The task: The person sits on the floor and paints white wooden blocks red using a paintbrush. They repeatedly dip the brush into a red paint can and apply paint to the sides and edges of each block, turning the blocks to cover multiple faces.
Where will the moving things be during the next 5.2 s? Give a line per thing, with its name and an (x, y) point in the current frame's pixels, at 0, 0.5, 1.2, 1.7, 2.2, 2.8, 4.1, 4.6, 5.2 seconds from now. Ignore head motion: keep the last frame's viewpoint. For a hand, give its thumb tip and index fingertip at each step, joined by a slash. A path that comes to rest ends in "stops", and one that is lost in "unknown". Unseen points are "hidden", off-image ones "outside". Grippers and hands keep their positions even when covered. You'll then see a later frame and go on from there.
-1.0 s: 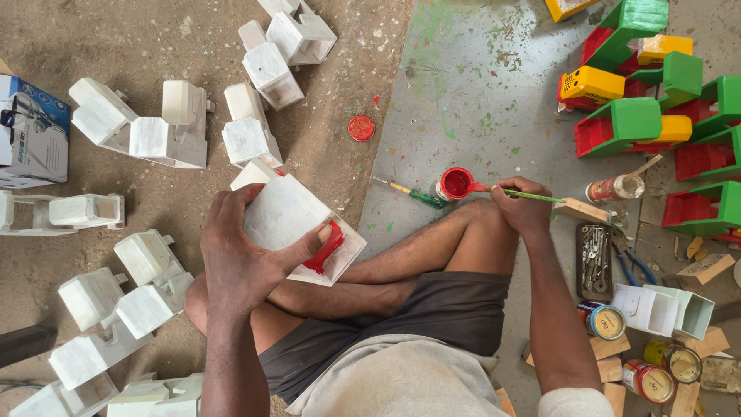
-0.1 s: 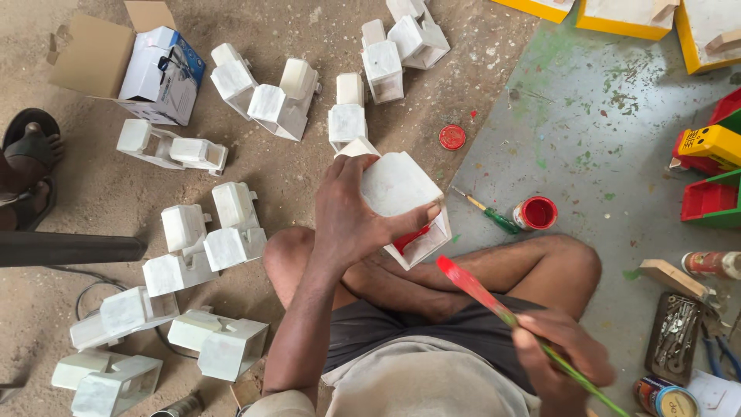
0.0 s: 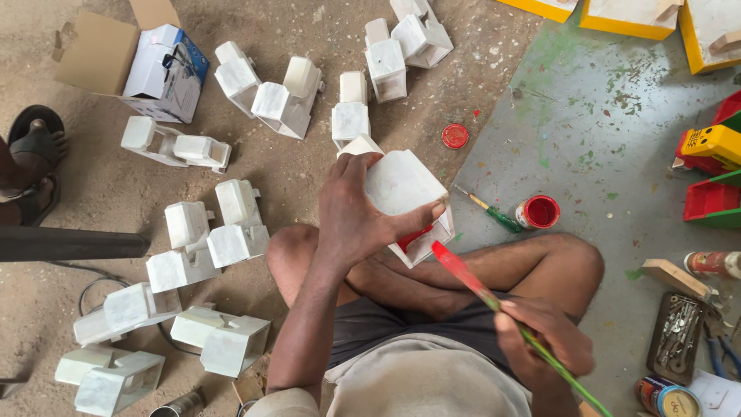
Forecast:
long green-handled paintbrush with red tip: (519, 328) (487, 323) (476, 324) (473, 326) (471, 326) (490, 324) (489, 336) (482, 350) (484, 346)
left hand: (435, 212)/(380, 161) (437, 219)/(379, 164) (435, 218)/(378, 166) (438, 222)/(379, 167) (440, 220)/(381, 169) (438, 225)/(382, 170) (439, 235)/(384, 175) (444, 240)/(395, 180) (447, 243)/(396, 181)
right hand: (504, 313)/(511, 306) (464, 294)/(472, 285) (456, 298)/(462, 288) (457, 300)/(464, 291) (453, 297)/(460, 294) (463, 294)/(470, 285) (468, 306)/(474, 299) (456, 309)/(464, 303) (464, 314)/(470, 309)

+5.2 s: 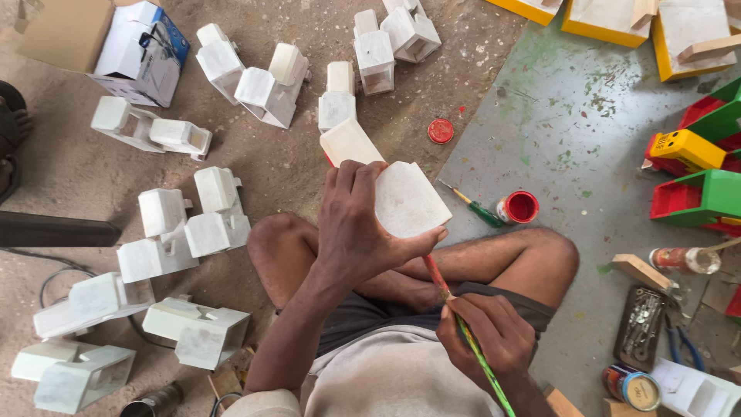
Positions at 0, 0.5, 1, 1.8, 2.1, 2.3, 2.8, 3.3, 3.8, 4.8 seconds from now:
long green-handled paintbrush with red tip: (468, 334) (487, 337) (479, 327) (491, 339) (485, 340) (484, 355) (494, 327) (509, 329) (515, 336) (518, 341)
left hand: (434, 232)/(385, 168) (432, 237)/(389, 171) (430, 240)/(389, 174) (430, 237)/(381, 170) (430, 240)/(381, 170) (426, 243)/(381, 171) (430, 241)/(388, 168) (431, 241)/(386, 166) (434, 254)/(392, 171) (436, 261)/(399, 174)
right hand: (448, 302)/(454, 297) (449, 297)/(454, 288) (438, 295)/(442, 286) (447, 304)/(453, 297) (456, 308)/(462, 301) (448, 314)/(455, 304) (448, 294)/(454, 283) (461, 287)/(466, 279) (462, 293)/(468, 286) (465, 296)/(471, 289)

